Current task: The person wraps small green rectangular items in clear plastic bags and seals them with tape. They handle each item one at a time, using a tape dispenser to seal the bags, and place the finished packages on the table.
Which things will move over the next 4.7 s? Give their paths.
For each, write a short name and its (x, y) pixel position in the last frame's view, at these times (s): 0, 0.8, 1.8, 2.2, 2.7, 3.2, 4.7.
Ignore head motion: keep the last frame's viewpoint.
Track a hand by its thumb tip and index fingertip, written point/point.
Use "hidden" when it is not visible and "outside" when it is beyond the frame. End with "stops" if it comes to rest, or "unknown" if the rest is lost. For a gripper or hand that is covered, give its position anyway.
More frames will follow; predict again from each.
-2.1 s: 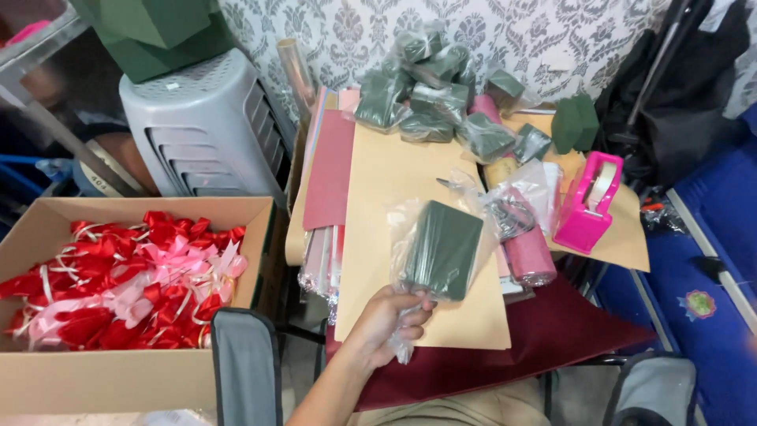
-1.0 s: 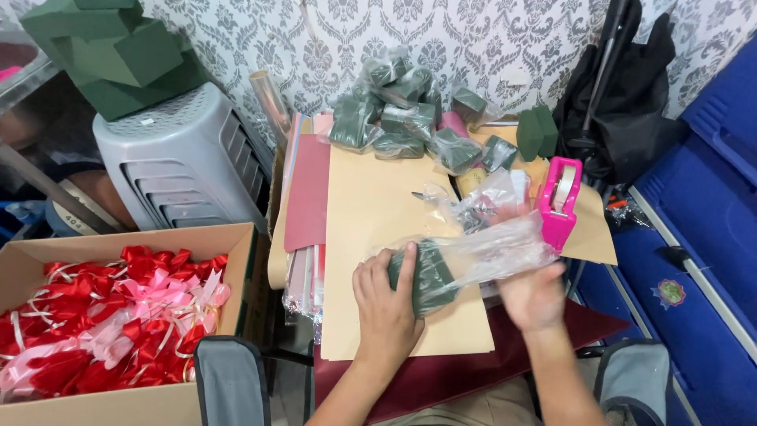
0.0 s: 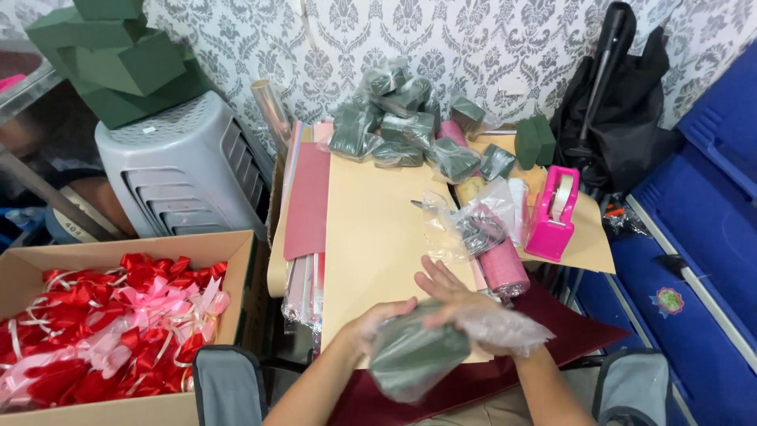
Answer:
green foam block in clear bag: (416, 349) (442, 302) (496, 270) (526, 294) (550, 283) (547, 291) (500, 249)
left hand: (416, 301)/(443, 312) (441, 321)/(442, 282) (506, 268)/(478, 253) (534, 287)/(502, 263) (552, 263)/(532, 248) (554, 268)/(544, 259) (501, 246)/(497, 217)
right hand: (499, 320)/(423, 290) (473, 261)/(451, 237) (522, 305)/(536, 277) (547, 210)/(551, 219) (546, 350)/(542, 350) (574, 281)/(572, 315) (460, 336)/(474, 350)

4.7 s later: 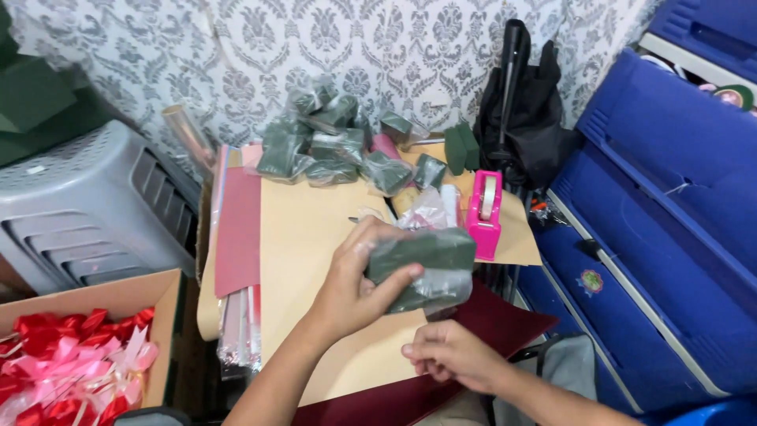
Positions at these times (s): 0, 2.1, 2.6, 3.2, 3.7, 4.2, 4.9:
green foam block in clear bag: (422, 269) (433, 179) (426, 144) stops
clear plastic bag: (420, 211) (420, 211) (420, 211) (381, 278) (391, 348) (423, 355) (363, 328)
left hand: (418, 269)/(413, 239) (360, 357)/(349, 336) unknown
right hand: (402, 355)/(417, 368) (448, 194)/(452, 168) (437, 151)/(441, 148) (415, 298)/(388, 276) (432, 322)/(421, 320) (417, 286)/(411, 265) (415, 301)/(405, 297)

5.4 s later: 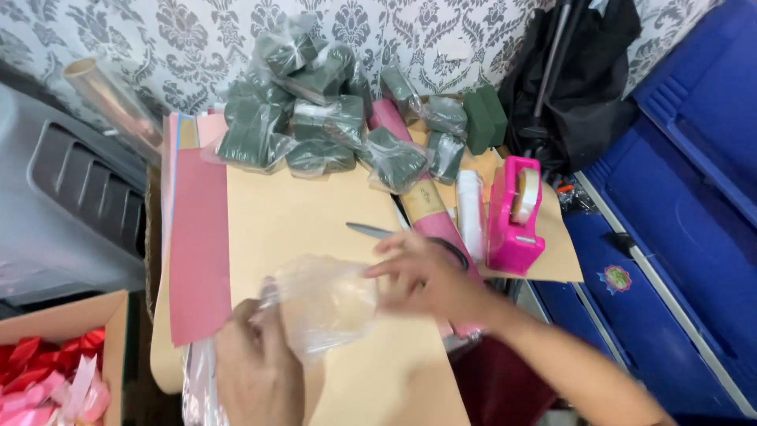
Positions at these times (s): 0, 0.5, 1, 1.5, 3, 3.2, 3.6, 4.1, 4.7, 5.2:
green foam block: (477, 122) (483, 120) (469, 294) (352, 289) (378, 341) (393, 351) (421, 302) (423, 302) (392, 297) (312, 285)
clear plastic bag: (322, 304) (302, 298) (353, 312) (382, 312) (419, 341) (431, 345) (457, 297) (456, 291) (424, 303) (356, 307)
left hand: (271, 328)/(269, 309) (251, 318)/(262, 279) (315, 359)/(328, 272) outside/(498, 390) (412, 381)/(371, 323) (418, 367)/(393, 326) (438, 296)/(423, 277) (442, 301)/(419, 277) (415, 302)/(400, 290) (335, 282)/(312, 272)
right hand: (385, 293)/(371, 246) (481, 129)/(509, 117) (517, 323)/(531, 277) (398, 317)/(438, 302) (442, 366)/(445, 328) (450, 369)/(473, 327) (656, 325)/(671, 312) (509, 388)/(539, 302) (418, 322)/(437, 224) (470, 348)/(462, 336)

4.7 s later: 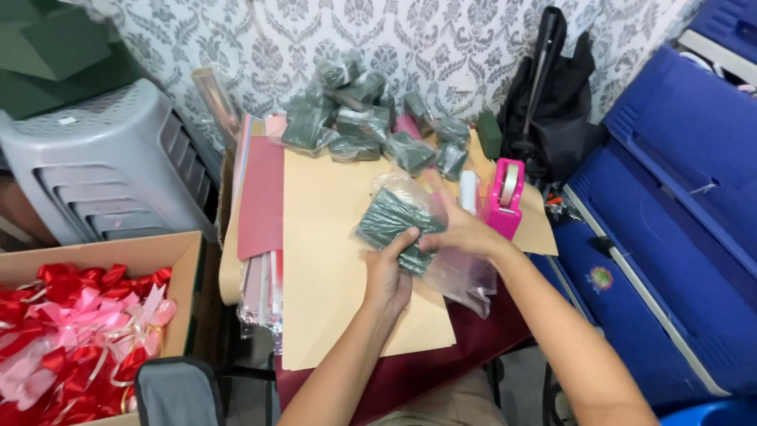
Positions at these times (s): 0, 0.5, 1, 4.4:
green foam block: (400, 230) (344, 218) (395, 209) (446, 330)
clear plastic bag: (423, 245) (370, 247) (400, 232) (456, 322)
left hand: (416, 224)/(406, 222) (361, 212)/(344, 213) (402, 228)/(394, 241) (387, 376)/(428, 329)
right hand: (418, 249)/(437, 189) (458, 286)/(453, 281) (384, 259)/(386, 266) (440, 334)/(439, 309)

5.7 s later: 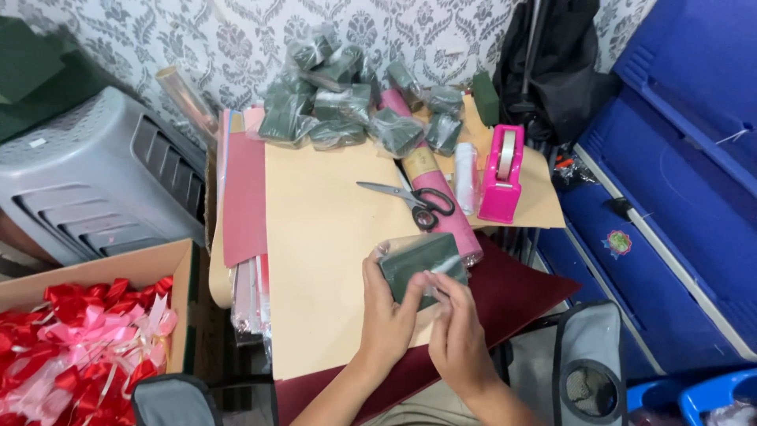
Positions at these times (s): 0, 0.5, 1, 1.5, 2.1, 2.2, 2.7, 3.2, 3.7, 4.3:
green foam block: (422, 270) (456, 259) (479, 243) (497, 242) (504, 312) (505, 315) (493, 240) (467, 217) (423, 184) (411, 145)
clear plastic bag: (422, 272) (456, 267) (476, 250) (494, 245) (504, 314) (505, 317) (493, 244) (467, 220) (424, 186) (412, 148)
left hand: (419, 276)/(390, 245) (459, 251)/(429, 227) (482, 224)/(454, 203) (488, 214)/(486, 218) (487, 291)/(479, 264) (488, 293)/(475, 261) (477, 249)/(449, 196) (427, 232)/(390, 174) (373, 205)/(323, 141) (368, 176)/(293, 100)
right hand: (442, 306)/(439, 275) (549, 177)/(541, 182) (514, 212)/(526, 224) (501, 259)/(501, 251) (514, 181)/(503, 198) (499, 189)/(500, 202) (438, 269)/(450, 281) (419, 340)/(470, 319) (480, 352)/(496, 359) (444, 305)/(438, 312)

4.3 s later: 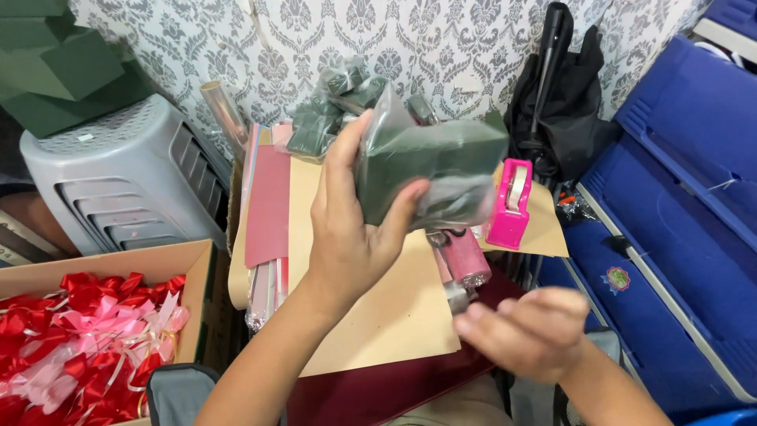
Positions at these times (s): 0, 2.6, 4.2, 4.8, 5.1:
green foam block: (431, 173) (434, 133) stops
clear plastic bag: (431, 175) (434, 133) stops
white roll of plastic bags: hidden (505, 187) (379, 336) (344, 365) (353, 400)
left hand: (421, 189)/(369, 122) (276, 351)/(265, 331) (348, 336)/(385, 330) (343, 332)/(353, 335) (359, 374)/(365, 370)
right hand: (467, 314)/(462, 319) (480, 190)/(504, 175) (558, 309)/(543, 289) (506, 317)/(537, 273) (381, 375)/(373, 312)

